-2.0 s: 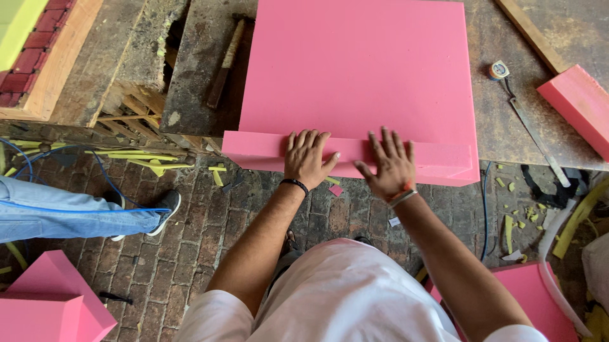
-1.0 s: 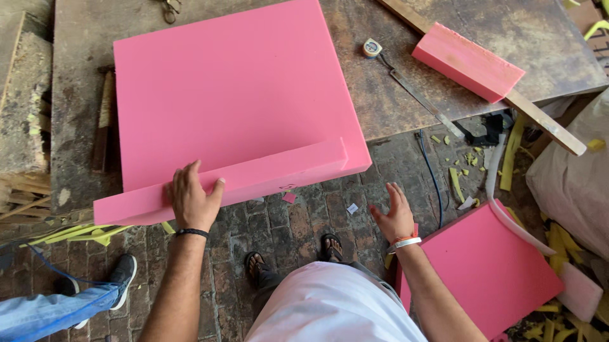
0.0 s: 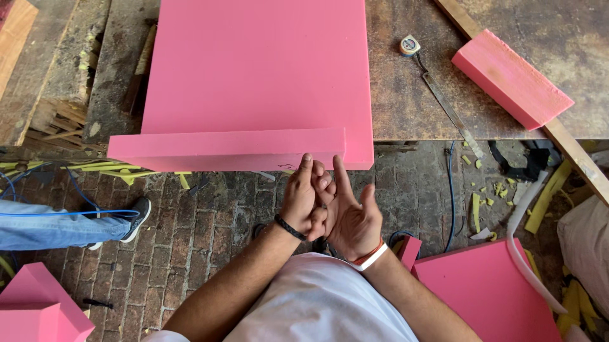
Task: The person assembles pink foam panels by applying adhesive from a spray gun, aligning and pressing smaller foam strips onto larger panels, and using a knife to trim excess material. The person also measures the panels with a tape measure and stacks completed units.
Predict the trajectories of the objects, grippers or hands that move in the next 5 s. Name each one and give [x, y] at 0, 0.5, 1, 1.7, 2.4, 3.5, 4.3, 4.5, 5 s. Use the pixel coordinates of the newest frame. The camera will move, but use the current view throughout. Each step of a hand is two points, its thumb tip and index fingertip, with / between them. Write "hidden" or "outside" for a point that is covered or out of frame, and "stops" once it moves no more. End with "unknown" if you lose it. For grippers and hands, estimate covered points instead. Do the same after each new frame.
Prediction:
small tape measure: [409, 46] [409, 46] [409, 46] [402, 41] [325, 87] [314, 234] [316, 229] [314, 222] [378, 231]
left hand: [303, 156]/[319, 174] [295, 157]/[313, 156] [272, 125]/[285, 156] [298, 83]/[321, 90] [305, 82]/[312, 83] [316, 141]/[310, 142] [317, 144]/[313, 148] [314, 132]/[310, 138] [287, 11]/[297, 34]
right hand: [379, 182]/[333, 155] [323, 202]/[331, 155] [278, 197]/[293, 148] [385, 54]/[406, 26] [340, 107]/[315, 75] [320, 213]/[310, 219] [322, 205]/[313, 211] [320, 199]/[310, 205] [377, 208]/[367, 211]

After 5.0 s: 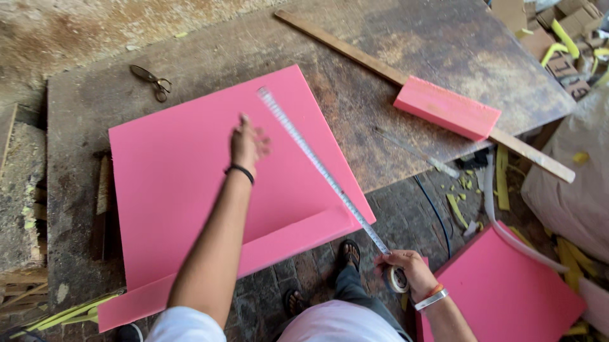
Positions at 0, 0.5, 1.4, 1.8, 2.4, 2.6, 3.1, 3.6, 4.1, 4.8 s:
small tape measure: [397, 278] [352, 193] [380, 281] [377, 218] [324, 166] [275, 173] [255, 191] [376, 160] [371, 161] [357, 150]
left hand: [245, 114]/[259, 129] [321, 204]/[315, 204] [331, 218]/[321, 220] [329, 216]/[320, 213] [318, 201]/[308, 197] [312, 201]/[301, 198] [310, 201]/[301, 198] [319, 206]/[310, 201] stops
right hand: [386, 255]/[378, 262] [349, 177]/[340, 187] [376, 259]/[366, 269] [377, 200]/[364, 208] [311, 162]/[305, 170] [259, 171]/[264, 183] [238, 189]/[249, 198] [356, 158]/[367, 160] [353, 158]/[357, 161] [350, 133]/[344, 143]

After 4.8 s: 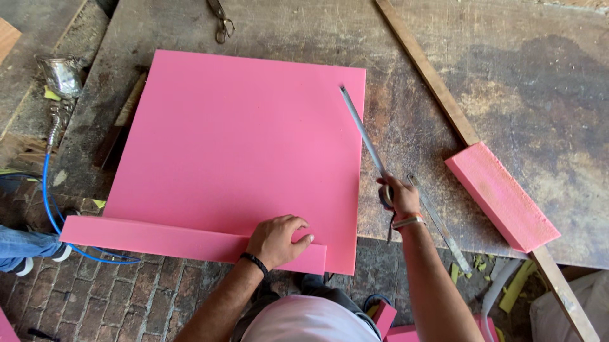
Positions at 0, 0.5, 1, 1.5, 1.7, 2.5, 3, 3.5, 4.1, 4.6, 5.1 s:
small tape measure: [386, 196] [386, 183] [407, 182] stops
metal adhesive spray gun: [61, 90] [61, 90] [61, 90] [75, 89] [89, 91] [65, 116] [184, 291] outside outside outside outside
left hand: [311, 237]/[304, 226] [313, 227]/[307, 217] [143, 166]/[140, 159] [70, 134]/[64, 130] [84, 120]/[73, 118] [41, 184]/[30, 168] outside/[99, 339] [228, 255]/[248, 223] [215, 260]/[241, 223] stops
right hand: [389, 175]/[378, 181] [382, 164]/[407, 161] [290, 139]/[296, 124] [166, 175]/[193, 131] [168, 184]/[198, 135] [116, 167]/[149, 145] [112, 336]/[161, 310] outside outside outside outside

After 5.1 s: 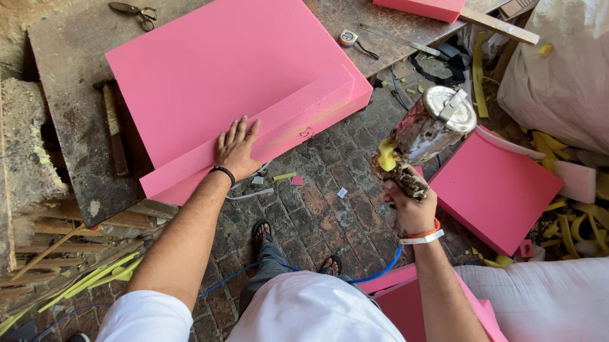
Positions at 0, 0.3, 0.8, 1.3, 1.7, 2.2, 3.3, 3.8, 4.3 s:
metal adhesive spray gun: [422, 139] [413, 142] [330, 154] [306, 175] [257, 204] [257, 214] [392, 177] [449, 150] [453, 142]
left hand: [256, 165]/[255, 119] [258, 151]/[256, 117] [194, 163]/[183, 146] [195, 167]/[189, 149] [201, 168]/[199, 149] [199, 168]/[198, 148] [194, 173]/[200, 157] [188, 179]/[193, 160] [187, 181]/[191, 161]
right hand: [387, 182]/[391, 168] [377, 183]/[382, 173] [313, 206]/[313, 191] [284, 223]/[289, 211] [237, 256]/[243, 242] [248, 263]/[256, 247] [361, 217]/[373, 200] [405, 188]/[413, 179] [412, 182]/[423, 169]

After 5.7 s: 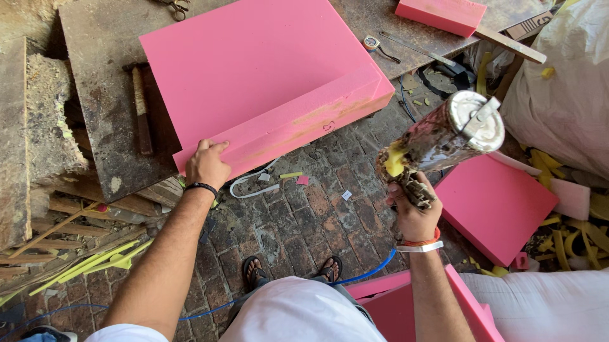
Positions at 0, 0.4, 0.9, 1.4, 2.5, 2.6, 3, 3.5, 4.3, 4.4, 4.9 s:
metal adhesive spray gun: [438, 144] [482, 131] [455, 134] [379, 153] [274, 172] [267, 174] [321, 184] [367, 174] [390, 163] [411, 163] [458, 161]
left hand: [215, 167]/[225, 146] [215, 167]/[225, 145] [212, 161]/[222, 142] [203, 155]/[210, 149] [170, 159]/[192, 151] [171, 160]/[193, 151] [173, 160]/[193, 152] [202, 146]/[211, 133] [194, 161]/[197, 142] [196, 160]/[198, 141] [197, 166]/[199, 146]
right hand: [393, 185]/[398, 178] [428, 165]/[436, 156] [407, 176]/[414, 164] [342, 201]/[348, 189] [253, 228]/[259, 219] [254, 229]/[259, 217] [293, 224]/[299, 214] [336, 224]/[341, 206] [362, 209]/[370, 194] [380, 205]/[390, 192] [419, 204]/[420, 191]

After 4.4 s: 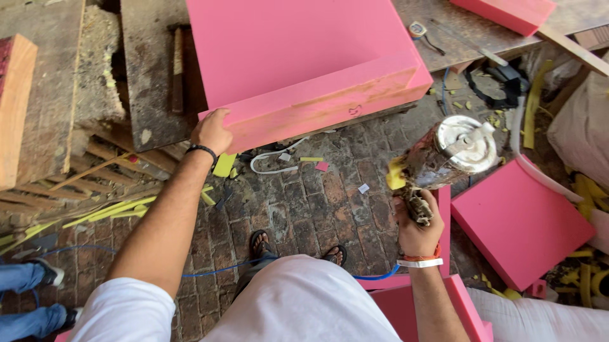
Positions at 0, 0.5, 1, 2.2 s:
metal adhesive spray gun: [440, 161] [494, 166] [441, 152] [540, 63]
left hand: [223, 127]/[227, 108] [224, 132]/[228, 113] [230, 122]/[232, 109] [383, 81]/[374, 73]
right hand: [398, 199]/[411, 188] [440, 205]/[444, 192] [395, 203]/[396, 194] [511, 106]/[504, 96]

